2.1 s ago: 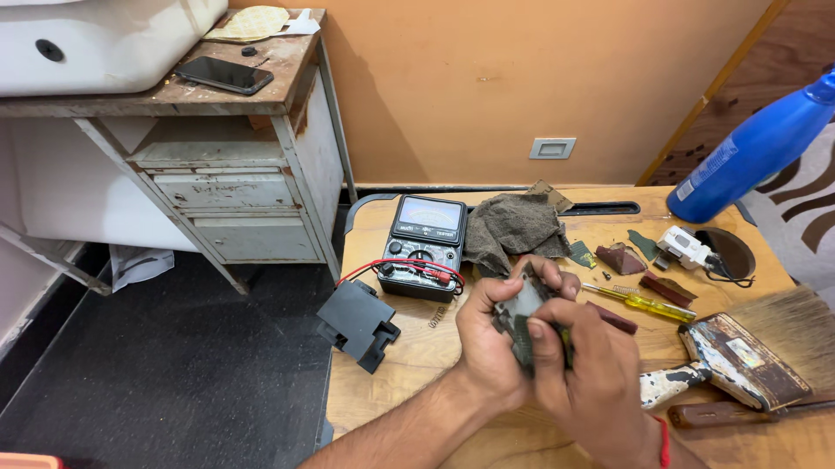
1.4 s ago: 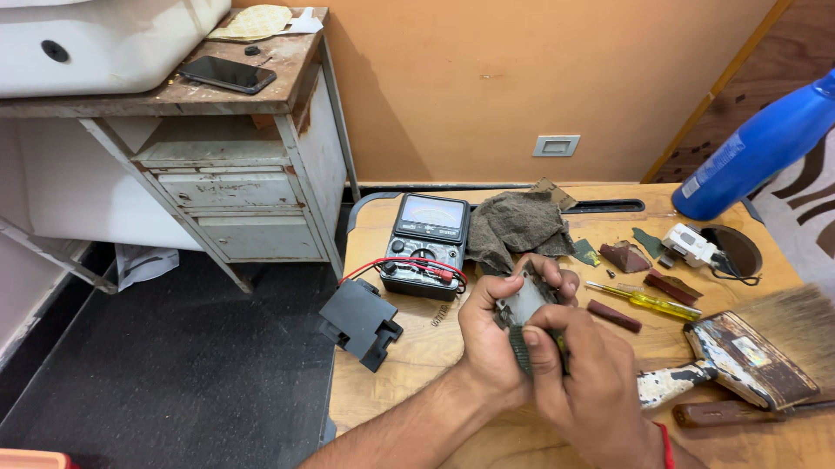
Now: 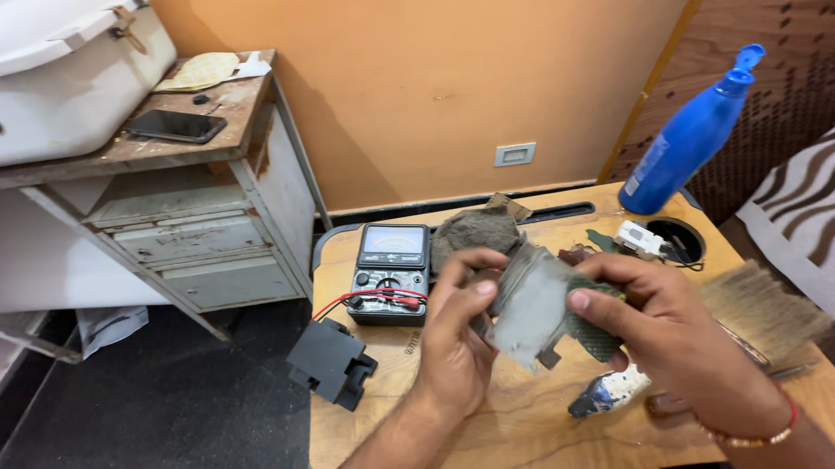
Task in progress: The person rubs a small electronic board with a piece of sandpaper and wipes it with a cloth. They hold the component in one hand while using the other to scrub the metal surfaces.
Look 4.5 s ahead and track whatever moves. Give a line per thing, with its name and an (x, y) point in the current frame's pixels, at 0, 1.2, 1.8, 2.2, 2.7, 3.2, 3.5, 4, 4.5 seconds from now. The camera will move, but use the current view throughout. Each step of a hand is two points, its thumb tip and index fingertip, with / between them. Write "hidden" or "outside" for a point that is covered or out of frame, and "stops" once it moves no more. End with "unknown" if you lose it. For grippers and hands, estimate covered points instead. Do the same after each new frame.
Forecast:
grey metal plate component: (531, 310) (542, 333) (532, 332) (532, 334) (526, 331) (522, 332) (522, 328) (525, 333) (536, 332)
large green sandpaper piece: (591, 320) (580, 312) (568, 316) (567, 309) (554, 325) (554, 314) (554, 319) (560, 319) (569, 317)
left hand: (481, 286)/(498, 257) (529, 309)/(541, 297) (521, 302)/(528, 297) (521, 307)/(528, 301) (516, 301)/(521, 294) (514, 300)/(520, 296) (512, 294)/(522, 290) (516, 296)/(525, 290) (532, 311)/(529, 303)
right hand: (579, 297)/(564, 294) (595, 284)/(591, 280) (580, 296)/(579, 295) (584, 285)/(583, 285) (566, 302)/(567, 301) (566, 290)/(568, 291) (567, 291)/(568, 291) (580, 288)/(578, 285) (592, 290)/(583, 286)

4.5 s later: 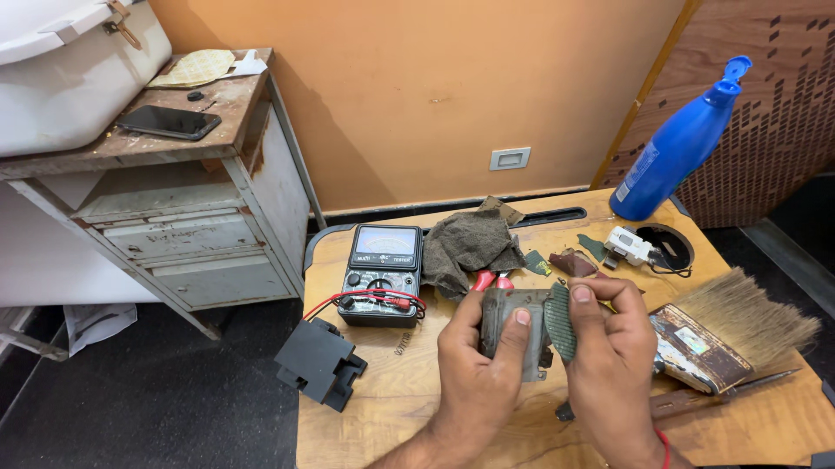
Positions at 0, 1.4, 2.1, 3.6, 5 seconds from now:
grey metal plate component: (527, 334) (532, 322) (524, 325) (538, 359) (537, 353)
large green sandpaper piece: (560, 319) (556, 295) (547, 295) (558, 341) (563, 335)
left hand: (523, 313)/(520, 305) (528, 318)/(517, 328) (514, 308)/(513, 284) (535, 330)/(540, 325) (545, 324)/(539, 322)
right hand: (583, 292)/(574, 289) (576, 275)/(576, 271) (562, 272)/(565, 270) (572, 314)/(577, 314) (585, 304)/(592, 308)

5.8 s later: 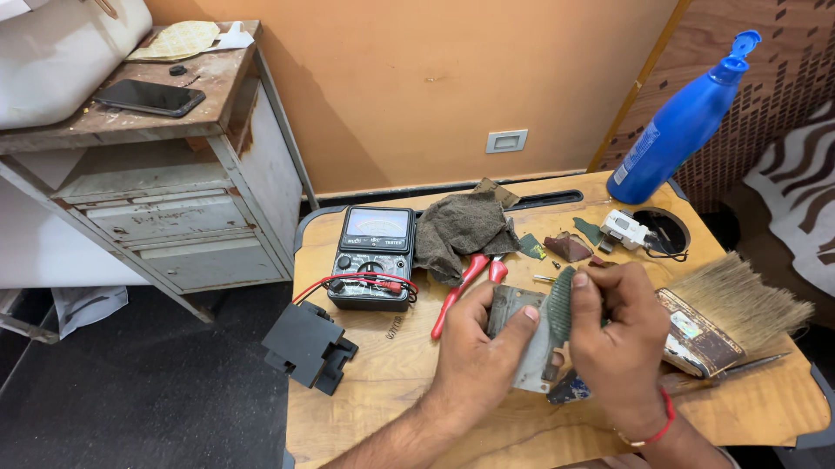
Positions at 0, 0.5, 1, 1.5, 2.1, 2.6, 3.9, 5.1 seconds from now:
large green sandpaper piece: (560, 305) (548, 328) (561, 307) (559, 322) (558, 321) (555, 323) (545, 329) (559, 313)
right hand: (579, 281)/(585, 287) (567, 299)/(575, 299) (584, 282)/(593, 286) (577, 297)/(584, 298) (575, 294)/(583, 297) (576, 296)/(584, 301) (567, 295)/(576, 297) (578, 289)/(586, 291)

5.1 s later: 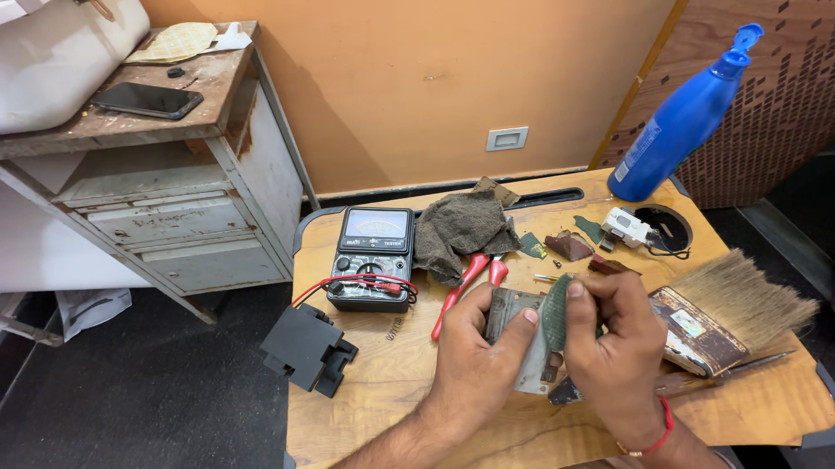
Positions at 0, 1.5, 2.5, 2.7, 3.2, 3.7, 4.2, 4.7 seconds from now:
large green sandpaper piece: (555, 313) (556, 309) (543, 323) (558, 306) (534, 328) (534, 329) (551, 311) (554, 309)
right hand: (573, 288)/(581, 291) (572, 286)/(578, 294) (565, 292)/(573, 297) (575, 282)/(584, 288) (556, 297)/(563, 300) (556, 296)/(563, 300) (568, 284)/(578, 287) (569, 283)/(577, 286)

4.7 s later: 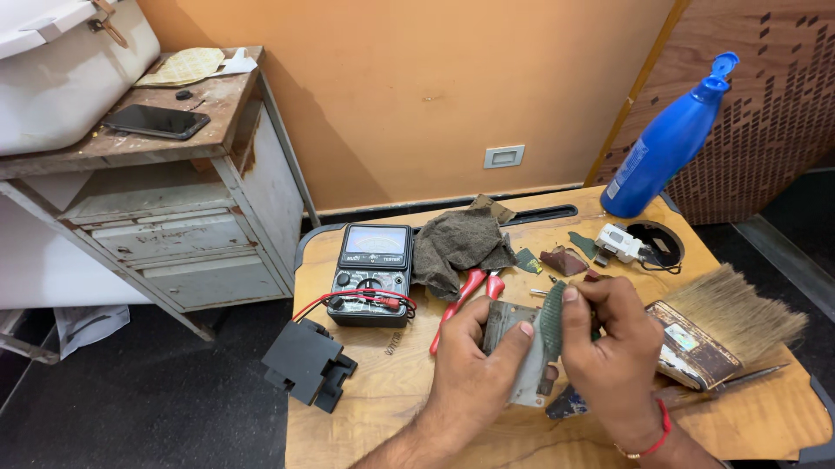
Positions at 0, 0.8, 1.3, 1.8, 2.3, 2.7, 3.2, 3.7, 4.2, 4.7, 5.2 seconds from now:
large green sandpaper piece: (552, 320) (547, 328) (554, 319) (550, 324) (539, 339) (553, 314) (550, 321) (536, 338) (542, 339) (555, 315) (543, 339)
left hand: (526, 328)/(524, 328) (527, 323)/(524, 320) (522, 329)/(523, 326) (522, 322)/(519, 319) (523, 316)/(520, 315) (520, 323)/(522, 320) (521, 323)/(523, 317) (522, 315)/(523, 311) (529, 320)/(528, 313) (520, 326)/(525, 317) (524, 318)/(524, 310)
right hand: (566, 294)/(575, 298) (563, 300)/(571, 305) (569, 298)/(577, 305) (563, 302)/(570, 308) (560, 308)/(569, 310) (567, 292)/(574, 297) (564, 298)/(572, 305) (557, 309)/(566, 313) (562, 303)/(572, 309) (570, 292)/(579, 298) (564, 310)/(573, 312)

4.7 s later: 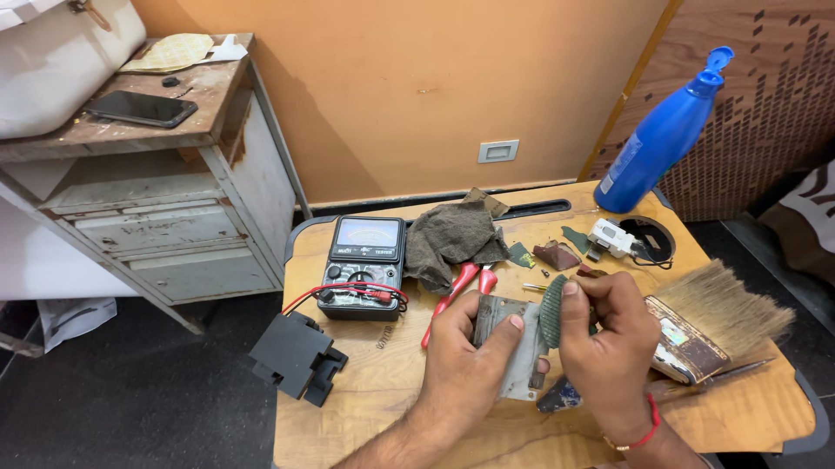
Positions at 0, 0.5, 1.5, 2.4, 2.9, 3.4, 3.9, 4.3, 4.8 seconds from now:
large green sandpaper piece: (552, 311) (540, 335) (548, 312) (543, 318) (550, 317) (535, 338) (552, 311) (548, 324) (557, 323)
right hand: (568, 288)/(576, 295) (562, 306)/(571, 308) (563, 286)/(571, 293) (554, 292)/(561, 293) (560, 295)/(568, 298) (555, 305)/(565, 310) (569, 288)/(576, 296) (564, 295)/(573, 302) (566, 299)/(578, 302)

